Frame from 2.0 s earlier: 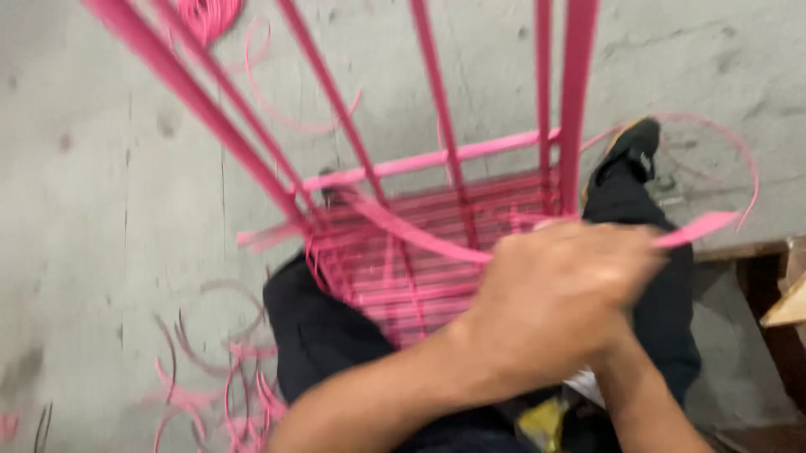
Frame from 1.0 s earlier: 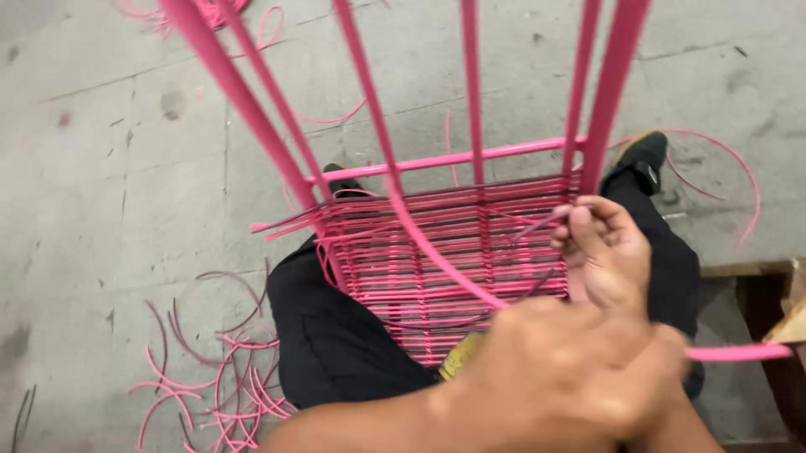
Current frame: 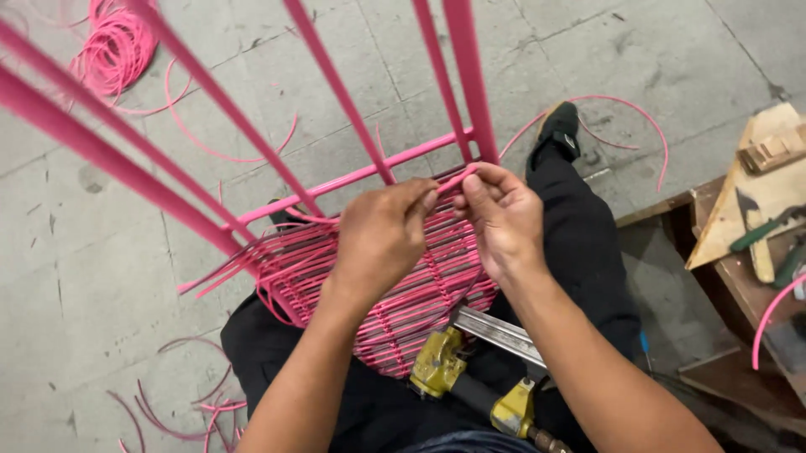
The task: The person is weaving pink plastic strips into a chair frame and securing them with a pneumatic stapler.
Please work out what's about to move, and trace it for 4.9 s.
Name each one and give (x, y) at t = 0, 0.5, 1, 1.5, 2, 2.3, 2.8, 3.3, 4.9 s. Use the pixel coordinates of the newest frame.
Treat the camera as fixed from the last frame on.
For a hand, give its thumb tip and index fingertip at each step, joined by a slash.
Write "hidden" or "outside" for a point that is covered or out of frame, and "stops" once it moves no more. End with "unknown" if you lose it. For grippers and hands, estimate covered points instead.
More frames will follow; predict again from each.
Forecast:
yellow pneumatic stapler: (479, 375) (479, 375) (479, 375) (479, 375) (479, 375) (479, 375) (475, 376) (497, 362) hidden
left hand: (433, 196)/(436, 186) (451, 192)/(450, 184) (444, 174)/(438, 173) (432, 174)/(435, 172) (444, 168)/(439, 174) (443, 166)/(439, 171) (445, 173)/(442, 170) (443, 168)/(440, 169) (456, 174)/(458, 166)
right hand: (473, 181)/(471, 169) (477, 184)/(471, 173) (488, 184)/(482, 177) (470, 168)/(494, 151) (456, 163)/(471, 148) (482, 225)/(500, 197) (431, 413)/(441, 357) (469, 406)/(474, 322) unknown

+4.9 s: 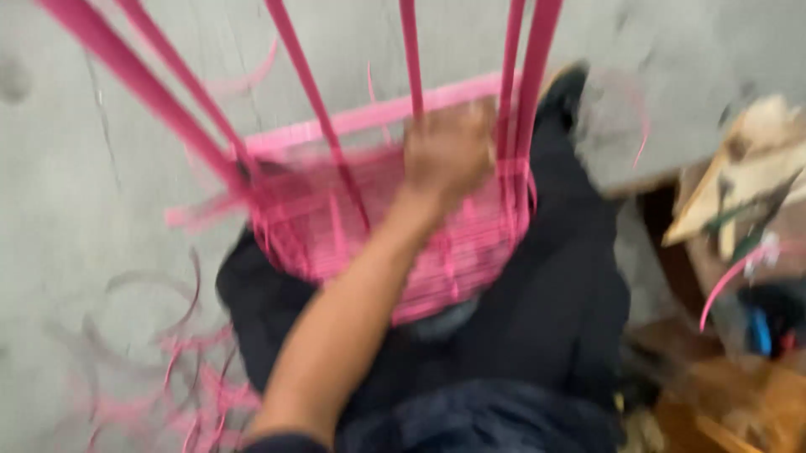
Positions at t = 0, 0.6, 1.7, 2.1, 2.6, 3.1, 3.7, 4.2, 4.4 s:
pink chair frame with woven panel: (384, 182) (358, 194) (350, 183) (353, 196) stops
yellow pneumatic stapler: hidden (558, 235) (510, 196) (504, 214) (516, 211) (517, 218) (510, 203) stops
pink plastic strip: (384, 146) (356, 167) (347, 160) (347, 173) stops
left hand: (484, 126)/(486, 119) (452, 135)/(453, 134) (443, 137)/(448, 139) (445, 140)/(448, 141) (445, 139)/(449, 140) (444, 141)/(449, 145) (442, 137)/(446, 140) (438, 139)/(444, 141) (434, 142)/(442, 142)

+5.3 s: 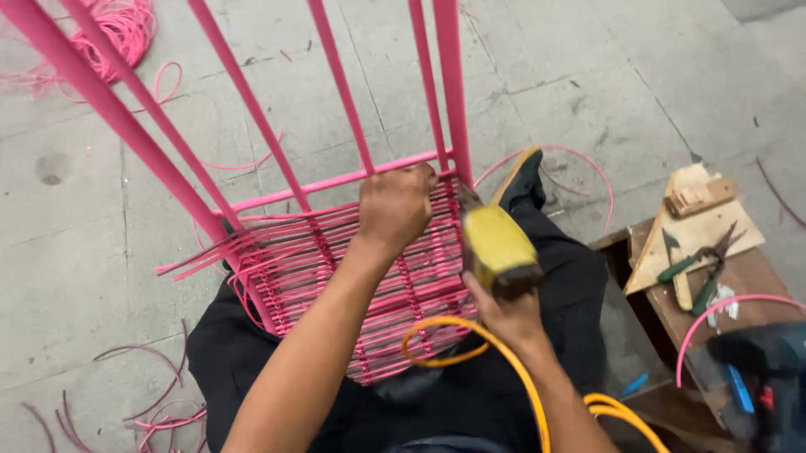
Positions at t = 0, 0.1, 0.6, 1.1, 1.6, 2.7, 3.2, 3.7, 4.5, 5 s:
yellow pneumatic stapler: (497, 248) (510, 263) (525, 281) (472, 297) (436, 288) (429, 262) stops
left hand: (428, 179)/(427, 183) (430, 179)/(427, 181) (402, 201)/(395, 195) (358, 208)/(361, 204) (362, 209)/(367, 209) (373, 205)/(369, 207) stops
right hand: (467, 277)/(478, 259) (475, 286)/(484, 276) (483, 305)/(494, 308) (443, 317)/(451, 303) (411, 322)/(420, 305) (405, 293)/(414, 273) (406, 291)/(414, 275) (406, 291)/(412, 272) (406, 293)/(413, 274) (408, 291)/(417, 269)

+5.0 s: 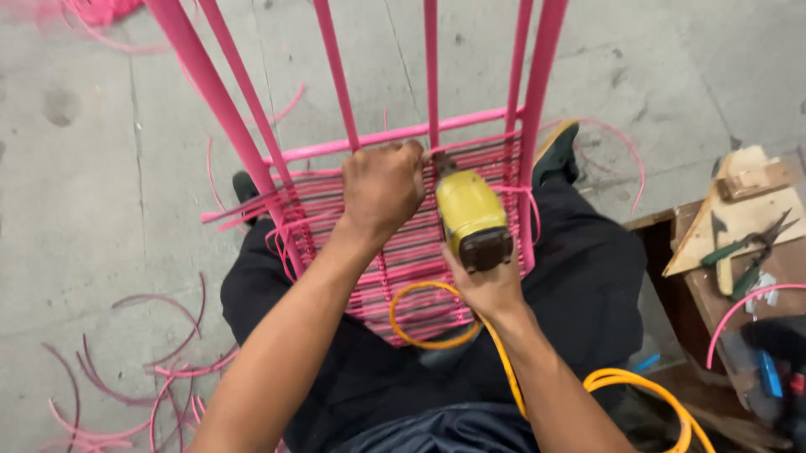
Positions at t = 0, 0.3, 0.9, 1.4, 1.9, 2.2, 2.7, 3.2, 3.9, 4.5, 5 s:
yellow pneumatic stapler: (471, 216) (485, 257) (481, 270) (480, 335) (471, 342) stops
left hand: (423, 155)/(416, 160) (420, 163)/(414, 157) (413, 173)/(420, 155) (411, 183)/(428, 170) (413, 171)/(419, 159) (383, 173)/(395, 154) (327, 284)/(326, 276) (361, 272)/(360, 265) (355, 170)/(358, 158) (350, 173)/(358, 162) (335, 226)/(337, 217)
right hand: (445, 251)/(455, 229) (455, 289)/(465, 267) (463, 311)/(465, 286) (468, 362)/(452, 309) (451, 387)/(447, 331) (471, 376)/(461, 320) (494, 365)/(483, 311) (459, 325)/(449, 288) (422, 161)/(422, 155) (445, 150)/(461, 140) (545, 257)/(543, 244)

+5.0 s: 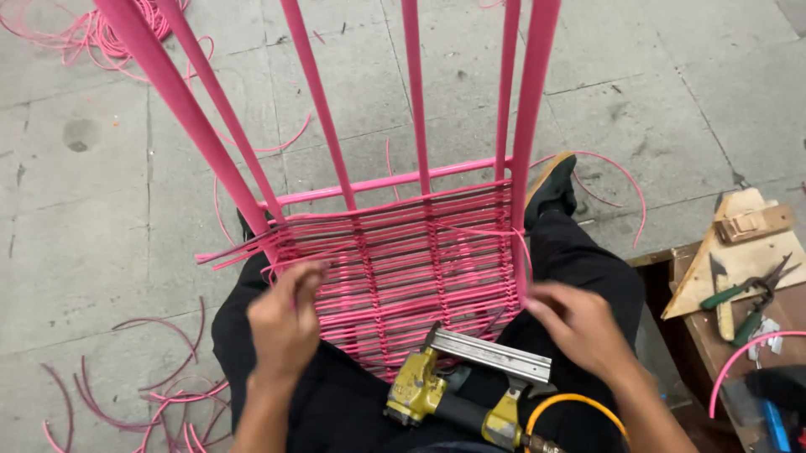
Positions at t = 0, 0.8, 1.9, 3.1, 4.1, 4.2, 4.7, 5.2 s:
pink plastic strip: (761, 338) (763, 310) (521, 292) (396, 197) (409, 228) (408, 217) (407, 222) (416, 196)
left hand: (315, 272)/(317, 264) (399, 321)/(404, 313) (413, 355)/(416, 344) (470, 202)/(477, 192) (486, 204)/(490, 188) (480, 203)/(481, 192) (484, 202)/(481, 196) (480, 177)/(478, 173)
right hand: (532, 300)/(530, 286) (689, 359)/(720, 364) (682, 344)/(663, 337) (486, 212)/(483, 200) (496, 195)/(489, 187) stops

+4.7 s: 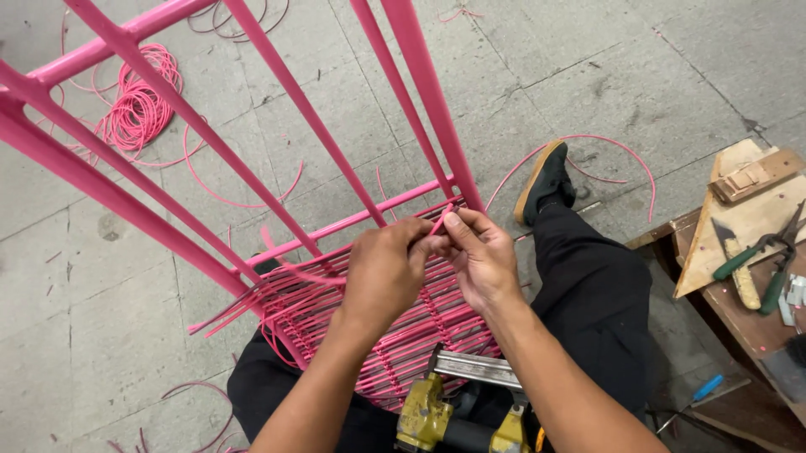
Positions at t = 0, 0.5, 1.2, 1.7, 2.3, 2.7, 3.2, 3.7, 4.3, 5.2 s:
yellow pneumatic stapler: (466, 413) (466, 413) (466, 413) (466, 413) (466, 413) (455, 403) (454, 399) (517, 262) (491, 256) (482, 256)
pink plastic strip: (343, 281) (351, 251) (350, 245) (349, 248) (346, 243) (343, 243) (342, 235) (338, 240) stops
left hand: (434, 236)/(432, 229) (428, 209)/(428, 205) (426, 213)/(422, 203) (427, 211)/(426, 206) (429, 204)/(426, 206) (426, 204)/(422, 208) (421, 202)/(421, 207) (412, 209)/(415, 213) (402, 220)/(409, 221) (401, 217)/(410, 219)
right hand: (454, 220)/(450, 216) (460, 217)/(456, 214) (462, 217)/(459, 214) (457, 214)/(455, 213) (454, 189)/(475, 191) (413, 428)/(408, 370) (438, 428)/(406, 366) (474, 320)/(497, 220) (463, 290)/(483, 212) (456, 292)/(477, 212)

